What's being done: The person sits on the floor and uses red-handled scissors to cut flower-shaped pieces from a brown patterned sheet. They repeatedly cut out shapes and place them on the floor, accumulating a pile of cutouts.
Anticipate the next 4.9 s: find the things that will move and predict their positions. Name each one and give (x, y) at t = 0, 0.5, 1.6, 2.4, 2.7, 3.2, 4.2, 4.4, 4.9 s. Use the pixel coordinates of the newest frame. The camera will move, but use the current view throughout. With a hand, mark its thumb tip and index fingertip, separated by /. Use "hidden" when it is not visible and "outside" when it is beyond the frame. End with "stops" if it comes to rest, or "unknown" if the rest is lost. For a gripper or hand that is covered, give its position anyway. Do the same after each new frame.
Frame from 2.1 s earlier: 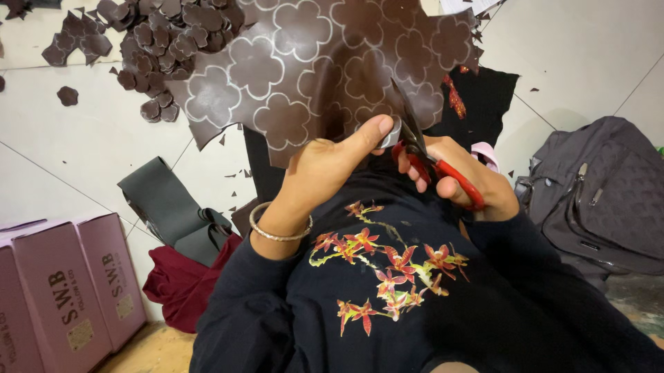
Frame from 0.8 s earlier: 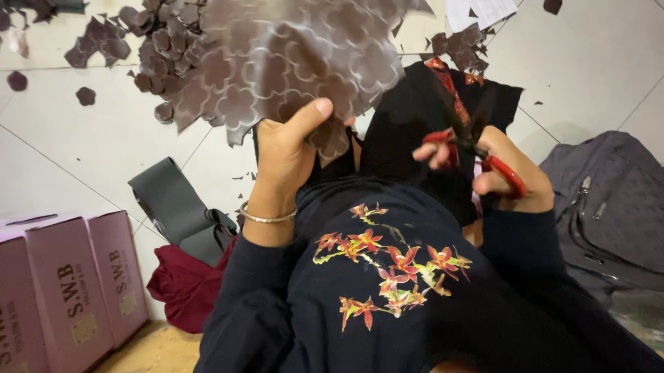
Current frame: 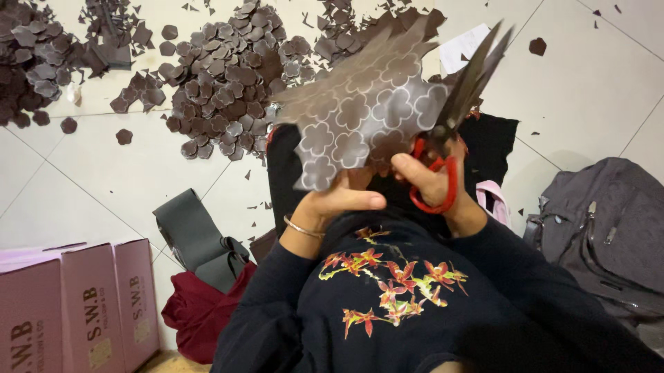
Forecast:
red-handled scissors: (442, 138) (426, 150) (421, 164) (429, 167) (438, 172) (451, 176) (452, 182) stops
brown flower-patterned sheet: (358, 109) (328, 103) (352, 99) (348, 103) (356, 106) (373, 112) (387, 111) (391, 111) (385, 118)
left hand: (380, 191)/(392, 160) (371, 137)/(379, 129) (393, 137)/(397, 164) (403, 140)/(416, 166) (403, 155)/(416, 166) (404, 172)/(414, 164) (402, 166)/(396, 155) (401, 163)/(395, 150) (406, 155)/(400, 151)
right hand: (401, 161)/(408, 152) (423, 183)/(402, 150) (438, 198)/(397, 167) (457, 200)/(418, 183) (466, 205)/(428, 191) (484, 209)/(435, 186) (485, 211)/(441, 195) (486, 211)/(442, 193) (478, 207)/(435, 191)

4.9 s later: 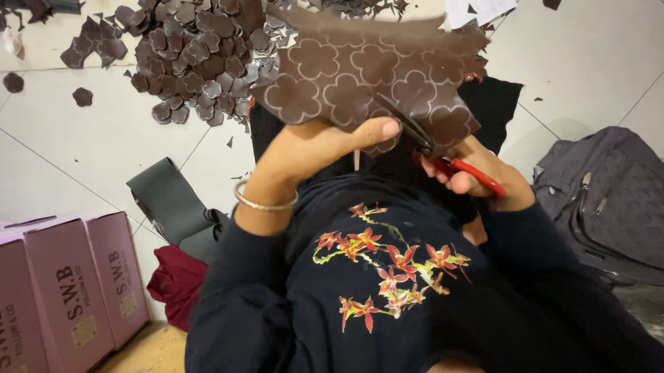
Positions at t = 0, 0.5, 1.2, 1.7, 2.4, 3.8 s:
red-handled scissors: (438, 154) (432, 158) (430, 160) (425, 158) (429, 160) (440, 163)
brown flower-patterned sheet: (371, 81) (376, 71) (384, 70) (389, 66) (391, 67) (363, 60)
left hand: (395, 127)/(388, 121) (391, 130)/(383, 133) (396, 135)/(389, 126) (390, 119)/(384, 100) (391, 125)/(386, 99) (368, 104)/(364, 65)
right hand: (470, 185)/(423, 163) (466, 194)/(422, 173) (460, 191)/(417, 179) (455, 194)/(407, 162) (455, 191)/(422, 176) (478, 185)/(427, 190)

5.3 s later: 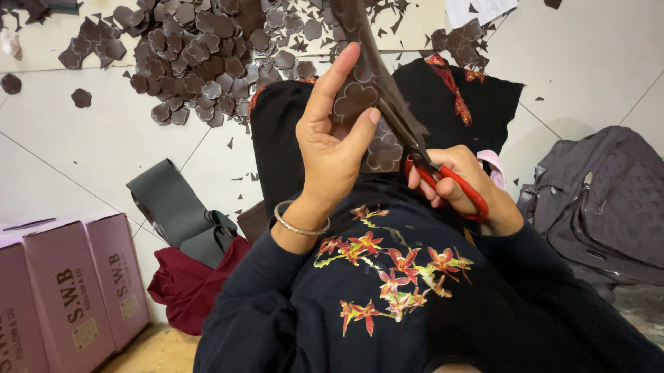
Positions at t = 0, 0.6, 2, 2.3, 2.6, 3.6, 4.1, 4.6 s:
red-handled scissors: (425, 164) (419, 165) (429, 166) (435, 166) (440, 166) (453, 170) (460, 172) (454, 171)
brown flower-patterned sheet: (371, 78) (372, 74) (385, 77) (387, 78) (390, 78) (397, 70) (403, 71) (407, 72)
left hand: (374, 112)/(349, 60) (377, 106)/(346, 60) (382, 116)/(355, 71) (382, 117)/(360, 69) (382, 120)/(365, 69) (384, 127)/(379, 72) (386, 131)/(387, 75) (390, 135)/(390, 75)
right hand: (451, 185)/(418, 187) (445, 192)/(413, 188) (455, 195)/(430, 192) (468, 195)/(431, 190) (473, 196)/(433, 192) (500, 189)/(449, 187) (478, 197)/(463, 198) (491, 194)/(453, 196)

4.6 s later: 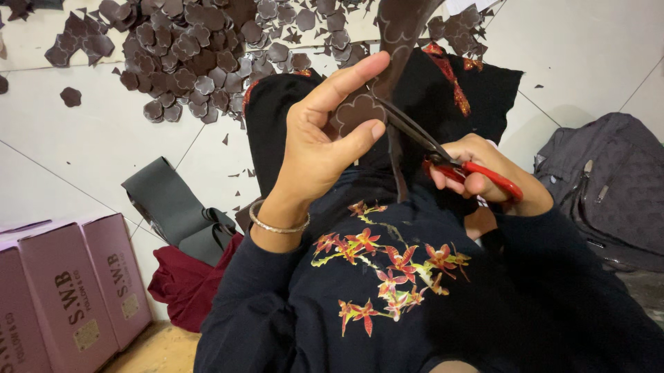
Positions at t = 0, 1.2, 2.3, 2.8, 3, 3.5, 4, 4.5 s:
red-handled scissors: (448, 163) (441, 162) (431, 92) (445, 75) (419, 99) (386, 128) stops
brown flower-patterned sheet: (396, 62) (403, 69) (318, 60) stops
brown flower-shaped cutout: hidden hidden (386, 98) (376, 92) (359, 87) (351, 87) (355, 90) (356, 89)
left hand: (381, 128)/(379, 66) (385, 130)/(380, 65) (374, 95)/(362, 88) (377, 106)/(375, 91) (364, 98)/(359, 84) (360, 96)/(347, 84) (363, 98)/(352, 85) (362, 100)/(352, 86)
right hand: (485, 185)/(448, 188) (481, 174)/(445, 188) (393, 127)/(398, 98) (410, 102)/(409, 82) (406, 127)/(392, 98) (386, 162)/(364, 131) (391, 161)/(360, 126) (404, 157)/(368, 141)

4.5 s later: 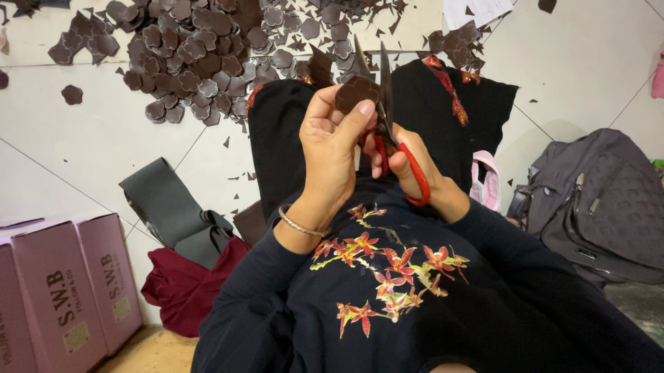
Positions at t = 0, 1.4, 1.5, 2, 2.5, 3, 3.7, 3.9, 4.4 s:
red-handled scissors: (386, 131) (394, 131) (393, 130) (400, 125) (400, 124) (402, 125) (410, 115) (403, 124) (404, 129)
left hand: (364, 105)/(354, 92) (368, 105)/(360, 87) (369, 105)/(361, 87) (361, 101)/(355, 85) (364, 104)/(367, 100) (367, 106)/(366, 97) (353, 100)/(360, 77) (363, 106)/(359, 72) (363, 109)/(348, 72)
right hand: (403, 162)/(368, 146) (411, 161)/(387, 161) (411, 161)/(387, 161) (422, 157)/(386, 152) (413, 162)/(385, 143) (416, 163)/(391, 146) (423, 149)/(392, 133) (409, 159)/(389, 137) (410, 158)/(392, 146)

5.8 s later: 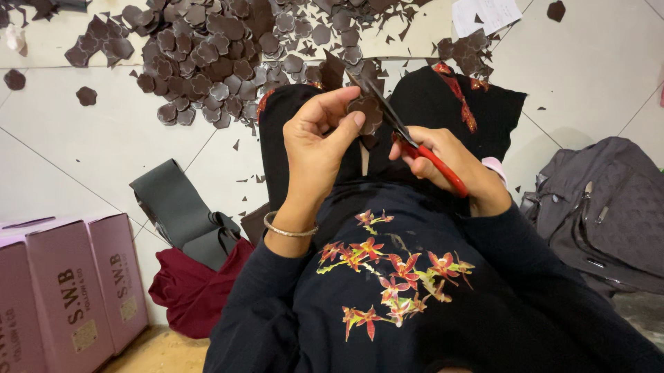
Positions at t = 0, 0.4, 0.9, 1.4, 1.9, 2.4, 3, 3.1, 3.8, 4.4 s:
red-handled scissors: (410, 141) (410, 143) (411, 147) (415, 120) (413, 114) (402, 114) (486, 94) (503, 102) (409, 144) (400, 145)
brown flower-patterned sheet: (332, 70) (332, 70) (332, 70) (332, 70) (332, 70) (336, 82) (332, 79) (344, 68) (263, 89) (269, 99)
brown flower-shaped cutout: (364, 114) (364, 116) (366, 120) (339, 123) hidden hidden hidden hidden hidden hidden
left hand: (360, 115)/(355, 91) (360, 116)/(355, 93) (363, 119)/(360, 96) (337, 110)/(342, 100) (226, 32)/(184, 26) (349, 92)/(343, 92) (356, 120)/(372, 116) (363, 127)/(375, 131) (355, 114)/(369, 116) (374, 127)/(389, 138)
right hand: (408, 162)/(401, 157) (415, 164)/(406, 166) (422, 167)/(403, 170) (451, 106)/(386, 142) (436, 100)/(394, 125) (413, 103)/(381, 125) (440, 122)/(434, 96) (449, 129)/(438, 87) (406, 177)/(382, 152) (409, 183)/(369, 148)

